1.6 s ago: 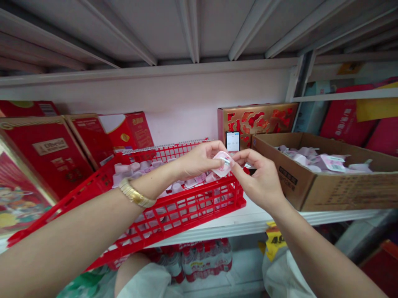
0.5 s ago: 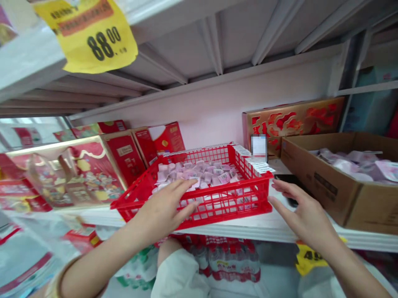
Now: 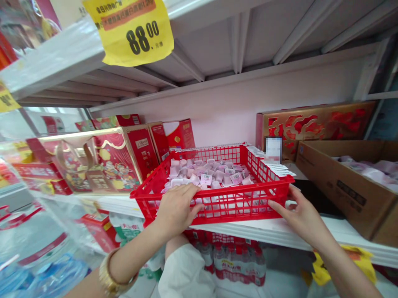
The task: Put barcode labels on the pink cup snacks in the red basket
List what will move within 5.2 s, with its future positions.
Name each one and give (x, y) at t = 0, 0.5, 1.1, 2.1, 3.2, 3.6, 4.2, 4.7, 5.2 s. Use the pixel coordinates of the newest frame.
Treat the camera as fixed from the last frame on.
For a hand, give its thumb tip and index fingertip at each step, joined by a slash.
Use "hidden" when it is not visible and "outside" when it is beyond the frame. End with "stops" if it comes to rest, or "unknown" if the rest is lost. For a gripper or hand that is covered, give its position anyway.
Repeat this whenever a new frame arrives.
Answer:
red plastic basket: (211, 185) (220, 195) (217, 189) (214, 189) stops
pink cup snack: hidden hidden hidden hidden (249, 160) (253, 158) (257, 162) (257, 163) (254, 157)
white barcode label: hidden hidden hidden hidden (272, 185) (273, 160) (264, 154) (263, 158) (290, 157)
left hand: (200, 204)/(198, 195) (203, 218)/(192, 206) (197, 201)/(188, 193) (216, 165)/(215, 163) (250, 165)/(253, 159) (258, 163)/(263, 155) (258, 153)/(265, 155) (260, 157)/(267, 155) (255, 150)/(264, 150)
right hand: (268, 198)/(276, 188) (281, 221)/(294, 211) (264, 212)/(279, 203) (275, 223)/(279, 207) (288, 189)/(285, 191) (282, 166)/(282, 165) (272, 161)/(270, 161) (272, 163)/(269, 164) (298, 160)/(297, 158)

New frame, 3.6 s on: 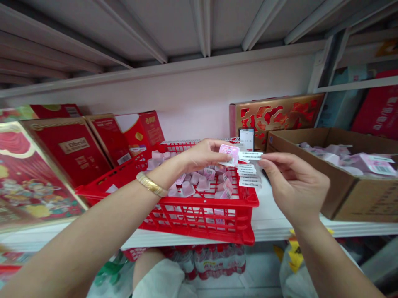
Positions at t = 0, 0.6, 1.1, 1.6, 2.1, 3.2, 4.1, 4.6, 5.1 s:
pink cup snack: (229, 155) (233, 159) (233, 160) (229, 153) (236, 161) (257, 161) hidden hidden hidden
white barcode label: (251, 156) (240, 149) (240, 154) (269, 151) (243, 152) (267, 154) (346, 187) (283, 201) (280, 206)
left hand: (234, 160)/(239, 150) (234, 149)/(241, 150) (236, 153)/(243, 150) (230, 145)/(239, 144) (236, 155)/(247, 151) (259, 163)/(272, 155) (227, 145)/(231, 144) unknown
right hand: (261, 163)/(260, 161) (250, 157)/(247, 157) (249, 160)/(246, 161) (278, 154)/(276, 151) (248, 184)/(244, 156) (272, 199)/(266, 171) (363, 197)/(341, 187) (294, 207)/(283, 200) (291, 211)/(280, 203)

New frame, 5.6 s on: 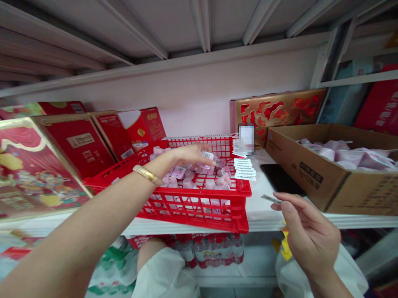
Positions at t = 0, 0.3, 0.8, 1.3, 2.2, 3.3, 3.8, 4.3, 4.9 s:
pink cup snack: (207, 158) (210, 145) (239, 164) (235, 168) (231, 171) (281, 178) (369, 131) hidden hidden
white barcode label: (271, 199) (272, 199) (290, 183) (248, 162) (241, 160) (285, 165) hidden hidden hidden
left hand: (215, 167)/(214, 158) (219, 144)/(219, 145) (245, 163)/(248, 158) (243, 168)/(244, 161) (241, 166)/(246, 163) (292, 173)/(296, 164) (366, 118)/(356, 112) (216, 155)/(220, 158) (207, 173)/(212, 168)
right hand: (281, 204)/(275, 197) (282, 204)/(276, 196) (300, 193)/(299, 186) (259, 173)/(257, 165) (253, 180)/(245, 168) (284, 192)/(294, 169) (356, 124)/(369, 114) (288, 169)/(286, 166) (255, 181)/(254, 181)

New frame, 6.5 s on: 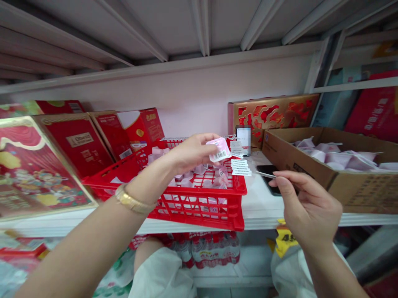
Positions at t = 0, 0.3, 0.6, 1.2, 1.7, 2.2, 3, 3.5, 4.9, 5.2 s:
pink cup snack: (219, 150) (223, 168) (226, 178) (227, 182) (227, 181) (226, 178) (355, 138) hidden hidden hidden
pink cup snack: hidden hidden hidden hidden hidden hidden hidden hidden (219, 150) (226, 146)
white barcode label: (265, 175) (263, 179) (256, 175) (236, 174) (233, 171) (233, 169) (371, 133) hidden hidden hidden
left hand: (219, 154)/(226, 147) (230, 169)/(227, 162) (233, 177)/(237, 172) (234, 175)/(240, 174) (232, 176)/(240, 173) (230, 174)/(241, 171) (306, 125)/(313, 112) (216, 164)/(217, 169) (223, 152)/(226, 151) (229, 151)/(233, 147)
right hand: (277, 181)/(273, 179) (274, 190)/(275, 186) (266, 186)/(266, 180) (249, 184)/(245, 181) (246, 188)/(239, 178) (245, 191)/(241, 176) (342, 133)/(361, 116) (263, 172)/(261, 168) (265, 171)/(262, 172) (270, 173)/(269, 172)

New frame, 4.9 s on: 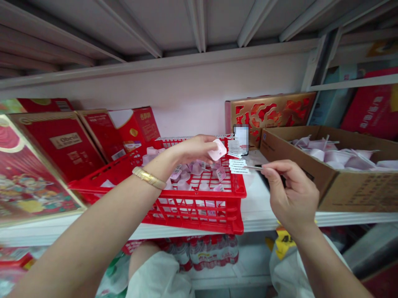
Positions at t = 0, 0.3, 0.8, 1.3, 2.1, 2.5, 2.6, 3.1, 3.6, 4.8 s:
pink cup snack: (216, 150) (224, 146) (225, 149) (228, 154) (228, 158) (228, 159) (228, 159) (229, 158) (296, 151) hidden
white barcode label: (254, 167) (260, 165) (254, 164) (237, 152) (237, 153) (238, 153) (238, 153) (239, 152) (315, 147) hidden
left hand: (221, 152)/(224, 151) (227, 151)/(232, 147) (228, 156)/(232, 146) (232, 162)/(240, 151) (235, 158)/(241, 152) (234, 158)/(241, 154) (235, 158)/(241, 154) (237, 158)/(243, 153) (307, 147)/(313, 143) (219, 173)/(223, 174)
right hand: (265, 172)/(262, 173) (271, 174)/(269, 173) (259, 172)/(260, 167) (244, 162)/(244, 156) (239, 173)/(236, 157) (243, 174)/(236, 158) (243, 175)/(236, 158) (241, 175)/(238, 156) (305, 175)/(307, 157) (252, 177)/(250, 173)

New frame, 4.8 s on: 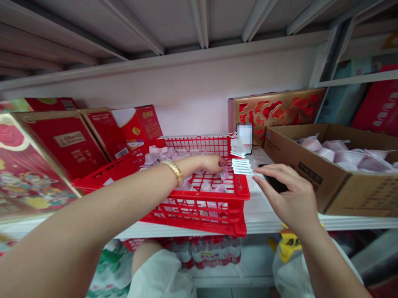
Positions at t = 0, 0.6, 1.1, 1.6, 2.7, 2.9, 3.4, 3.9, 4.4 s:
pink cup snack: hidden hidden (218, 169) (233, 149) (238, 166) (238, 166) (242, 167) (244, 168) (247, 168)
white barcode label: (244, 172) (242, 172) (242, 172) (263, 168) (249, 162) (250, 163) (255, 161) (258, 162) (262, 163)
left hand: (221, 172)/(225, 174) (215, 184)/(220, 181) (215, 173)/(222, 172) (237, 154)/(244, 148) (243, 164)/(249, 162) (242, 163)/(247, 164) (244, 165)/(254, 164) (244, 166)/(257, 163) (247, 171)/(259, 165)
right hand: (255, 178)/(253, 173) (252, 176)/(250, 175) (253, 174)/(251, 176) (270, 173)/(271, 171) (255, 174)/(254, 167) (251, 177)/(254, 165) (251, 183)/(251, 167) (254, 184)/(253, 167) (253, 187)/(258, 167)

